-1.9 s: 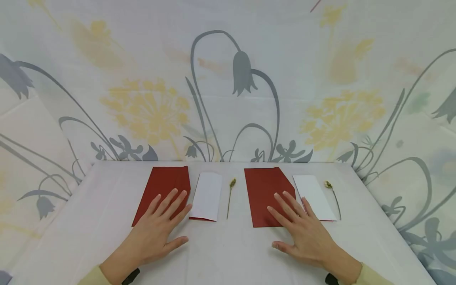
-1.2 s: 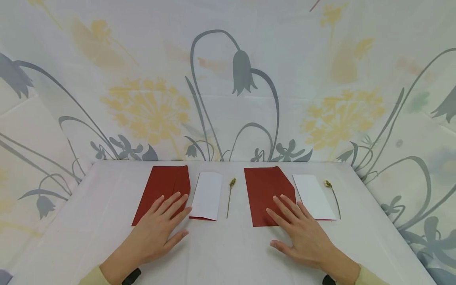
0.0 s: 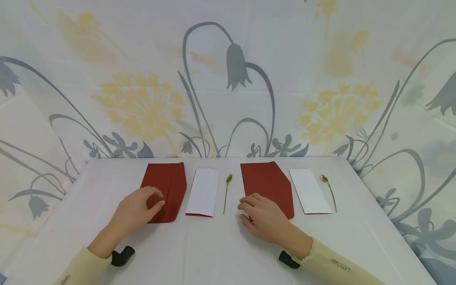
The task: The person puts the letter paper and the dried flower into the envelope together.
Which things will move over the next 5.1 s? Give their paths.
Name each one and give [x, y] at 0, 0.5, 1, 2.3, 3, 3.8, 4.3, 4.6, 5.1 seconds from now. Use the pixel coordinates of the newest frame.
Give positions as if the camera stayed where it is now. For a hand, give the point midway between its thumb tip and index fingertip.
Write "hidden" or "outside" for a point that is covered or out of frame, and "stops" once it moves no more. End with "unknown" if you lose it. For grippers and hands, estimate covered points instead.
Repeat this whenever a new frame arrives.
left hand: [165, 201] [168, 196] [170, 198] [172, 197] [173, 195] [171, 192] [173, 188] stops
right hand: [242, 212] [212, 212] [186, 211] unknown

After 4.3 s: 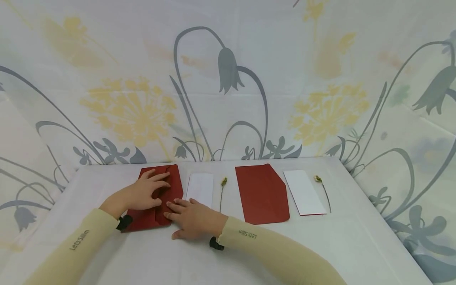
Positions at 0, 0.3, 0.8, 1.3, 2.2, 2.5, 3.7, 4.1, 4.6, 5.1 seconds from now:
folded white letter paper: [199, 195] [199, 195] [199, 195] [199, 195] [196, 197] [198, 198] [195, 199] [193, 200] [197, 197] [196, 183]

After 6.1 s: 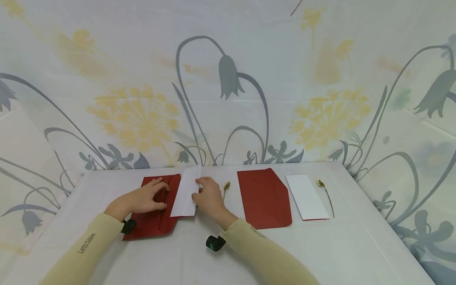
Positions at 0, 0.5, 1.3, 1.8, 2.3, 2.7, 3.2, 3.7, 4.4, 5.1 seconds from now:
folded white letter paper: [186, 192] [176, 201] [167, 207] stops
right hand: [198, 187] [186, 194] [174, 204] [175, 201] [175, 199] [177, 194] [177, 194] [177, 197] [174, 198] [172, 198]

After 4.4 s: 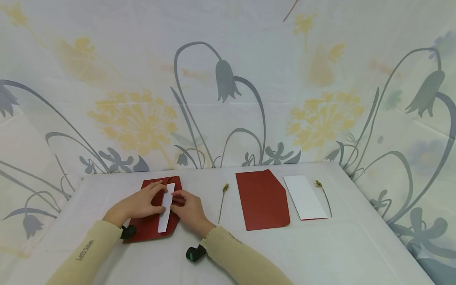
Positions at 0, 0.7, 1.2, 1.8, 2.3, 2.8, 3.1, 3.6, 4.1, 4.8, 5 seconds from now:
folded white letter paper: [164, 208] [164, 208] [163, 202] stops
dried flower with stem: [223, 200] [223, 200] [223, 200] [223, 200] [223, 200] [223, 200] [223, 200] [215, 198] stops
right hand: [174, 199] [171, 199] [168, 197] [166, 201] [171, 200] [205, 192] [225, 189] [223, 194] [220, 199] stops

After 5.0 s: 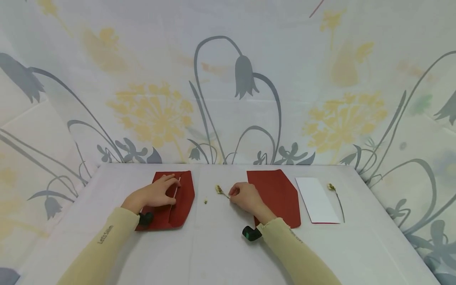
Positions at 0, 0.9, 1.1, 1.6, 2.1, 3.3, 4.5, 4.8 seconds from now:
dried flower with stem: [229, 198] [231, 195] [230, 196] [218, 199] [200, 197] [184, 184] [189, 181] [183, 185]
right hand: [233, 196] [232, 195] [229, 195] [218, 197] [200, 194] [185, 182] [186, 183] [182, 187]

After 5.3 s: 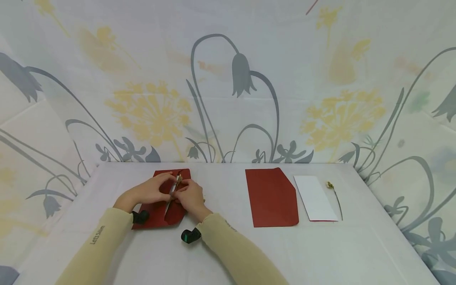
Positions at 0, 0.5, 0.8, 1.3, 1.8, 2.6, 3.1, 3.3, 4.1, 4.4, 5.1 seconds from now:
right hand: [179, 187] [175, 188] [174, 188] [179, 183] [179, 182] [189, 179] [185, 184] [185, 184] [187, 179] [192, 176] [203, 175]

